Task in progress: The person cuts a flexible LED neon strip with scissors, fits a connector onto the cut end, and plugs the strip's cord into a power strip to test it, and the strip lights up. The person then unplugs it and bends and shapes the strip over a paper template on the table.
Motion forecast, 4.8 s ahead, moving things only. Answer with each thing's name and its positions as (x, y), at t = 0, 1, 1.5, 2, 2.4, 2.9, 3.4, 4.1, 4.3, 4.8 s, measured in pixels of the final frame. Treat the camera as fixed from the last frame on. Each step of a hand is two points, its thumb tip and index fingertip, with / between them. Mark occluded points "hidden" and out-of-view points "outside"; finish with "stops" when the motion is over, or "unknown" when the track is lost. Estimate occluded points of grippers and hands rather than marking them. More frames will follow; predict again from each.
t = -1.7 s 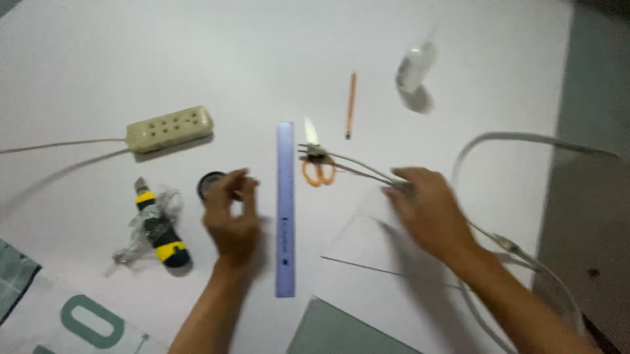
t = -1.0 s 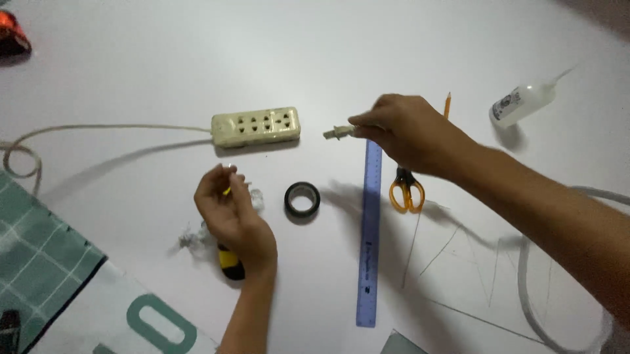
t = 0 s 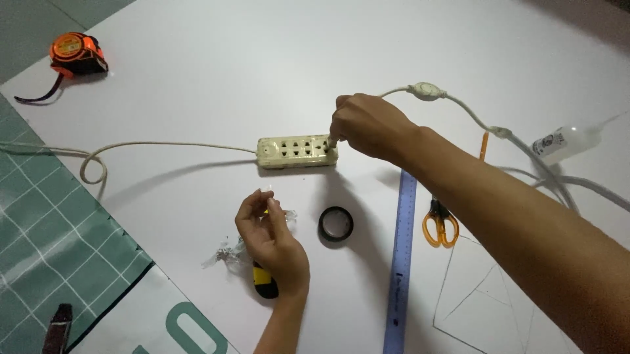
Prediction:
white power cord with plug and inline adapter: (425, 91) (408, 102) (393, 113) (490, 241) outside outside outside (416, 316) (401, 297) (406, 305)
flexible LED strip: (551, 183) (529, 236) (518, 283) outside outside outside outside (578, 335) (554, 316) (573, 325)
cream power strip: (296, 151) (296, 151) (296, 147) (416, 208) (438, 312) (394, 311) (381, 288) (369, 246) stops
left hand: (273, 204)/(258, 196) (305, 211)/(298, 201) (350, 212)/(352, 211) outside/(566, 338) outside outside outside outside/(503, 316) (500, 343)/(494, 307) (497, 326)/(507, 325)
right hand: (344, 135)/(342, 142) (343, 147)/(324, 111) (520, 192)/(520, 186) outside outside outside outside outside outside outside

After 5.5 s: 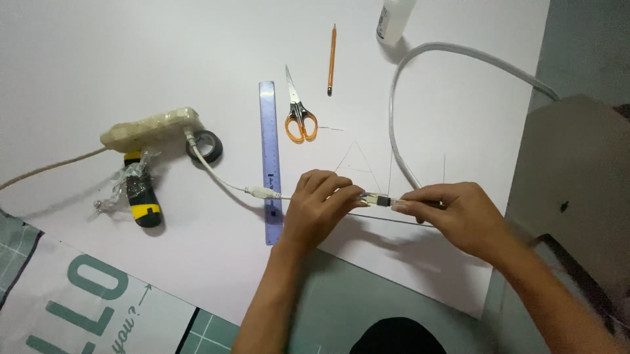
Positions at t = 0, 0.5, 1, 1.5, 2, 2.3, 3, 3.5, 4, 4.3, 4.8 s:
white power cord with plug and inline adapter: (262, 193) (249, 175) (256, 168) (250, 161) (247, 169) (236, 176) (229, 180) (236, 180) stops
flexible LED strip: (399, 162) (397, 157) (397, 157) (396, 166) (390, 223) (394, 225) (394, 221) (392, 225) stops
left hand: (364, 199)/(362, 190) (344, 186)/(342, 174) (336, 188)/(342, 173) (332, 188)/(341, 176) (342, 188)/(345, 176) (346, 187)/(351, 180) (350, 196)/(355, 185) (348, 200)/(357, 187) stops
right hand: (401, 206)/(397, 201) (416, 193)/(408, 199) (417, 203)/(406, 204) (414, 205)/(407, 217) (390, 196)/(390, 234) (392, 202)/(399, 233) (388, 196)/(395, 222) (393, 200)/(385, 219) (393, 198)/(392, 221) (392, 198)/(388, 219) (388, 198)/(394, 218)

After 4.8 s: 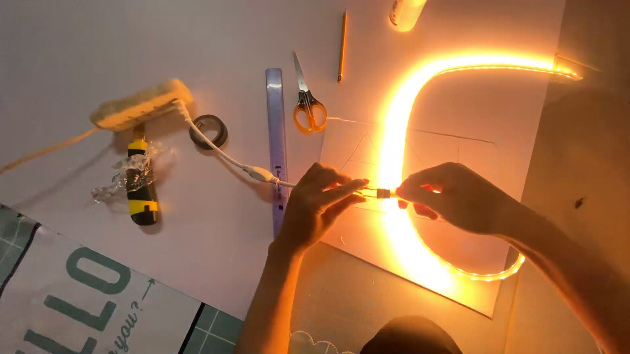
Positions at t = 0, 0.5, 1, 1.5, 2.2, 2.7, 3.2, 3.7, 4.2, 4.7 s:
white power cord with plug and inline adapter: (260, 174) (259, 174) (256, 173) (260, 170) (220, 134) (220, 138) (190, 124) stops
flexible LED strip: (406, 226) (403, 225) (408, 223) (447, 232) (528, 229) (531, 202) (514, 201) (533, 196) (514, 193) (500, 215)
left hand: (361, 198)/(365, 184) (363, 199)/(366, 186) (359, 194)/(361, 180) (347, 174)/(340, 166) (285, 144)/(278, 164) (310, 191)/(330, 175) (381, 199)/(386, 197) (357, 199)/(357, 195) (337, 194)/(340, 187) (340, 181)/(340, 174)
right hand: (401, 193)/(406, 214) (400, 189)/(401, 214) (391, 185)/(392, 206) (470, 251)/(472, 230) (455, 247)/(451, 243) (454, 222)/(451, 211) (462, 204)/(458, 196) (475, 195)/(470, 188) (457, 206)/(454, 194) (477, 192)/(476, 189)

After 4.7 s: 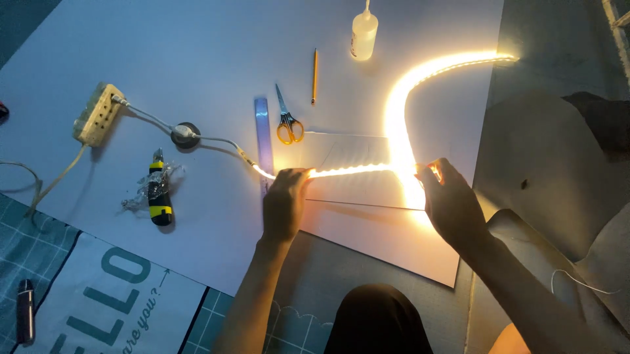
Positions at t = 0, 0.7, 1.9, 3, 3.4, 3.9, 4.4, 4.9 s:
white power cord with plug and inline adapter: (183, 132) (183, 132) (209, 151) (240, 181) (253, 181) (251, 150) (242, 152) (245, 153)
flexible LED strip: (408, 182) (402, 171) (309, 130) (318, 121) (318, 121) (318, 121) (318, 121) (451, 238)
cream power strip: (99, 114) (99, 114) (87, 117) (116, 136) (103, 145) (59, 134) stops
yellow and black utility knife: (159, 191) (159, 191) (159, 191) (174, 187) (169, 199) stops
left hand: (312, 180)/(312, 174) (218, 192)/(216, 178) (150, 173)/(135, 166) (150, 162)/(139, 155) (122, 171)/(109, 166) (181, 171)/(167, 163) (223, 166)/(219, 156) (279, 177)/(292, 175)
right hand: (422, 179)/(421, 177) (401, 213)/(403, 202) (274, 163)/(267, 176) (186, 142)/(195, 142) (198, 136)/(210, 133) (189, 96)/(200, 92) (334, 213)/(339, 207) (321, 210)/(319, 198)

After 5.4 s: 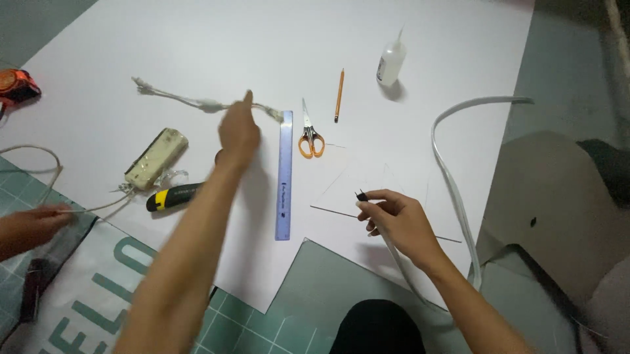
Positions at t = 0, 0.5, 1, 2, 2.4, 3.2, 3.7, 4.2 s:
flexible LED strip: (476, 270) (479, 273) (441, 204) (507, 136) (424, 225) (424, 229) stops
left hand: (247, 120)/(248, 94) (375, 197)/(375, 195) (248, 156)/(250, 154) (308, 169)/(331, 155) (334, 173)/(335, 167) (334, 178)/(333, 161) (327, 196)/(329, 158) (328, 190)/(335, 170)
right hand: (360, 206)/(359, 199) (369, 173)/(366, 181) (414, 217)/(416, 204) (509, 149)/(511, 138) (390, 205)/(389, 207) (398, 219)/(386, 214) (392, 226)/(387, 216) (395, 228)/(385, 219)

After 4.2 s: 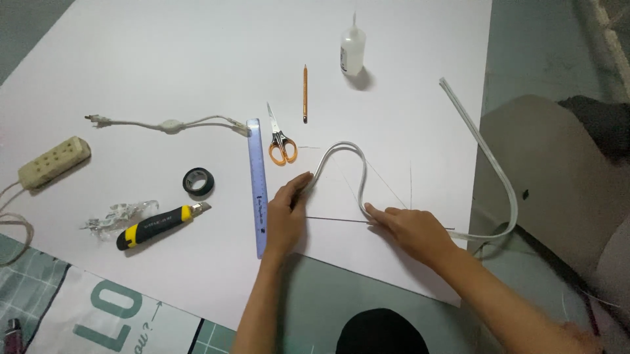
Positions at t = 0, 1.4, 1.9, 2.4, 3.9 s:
flexible LED strip: (408, 228) (409, 190) (415, 191) (414, 191) (432, 191)
left hand: (304, 196)/(309, 174) (302, 191)/(299, 173) (298, 189)/(297, 172) (302, 191)/(300, 173) (288, 173)/(275, 150)
right hand: (380, 225)/(370, 217) (383, 160)/(378, 148) (381, 149)/(380, 140) (382, 148)/(379, 139) (397, 187)/(390, 186)

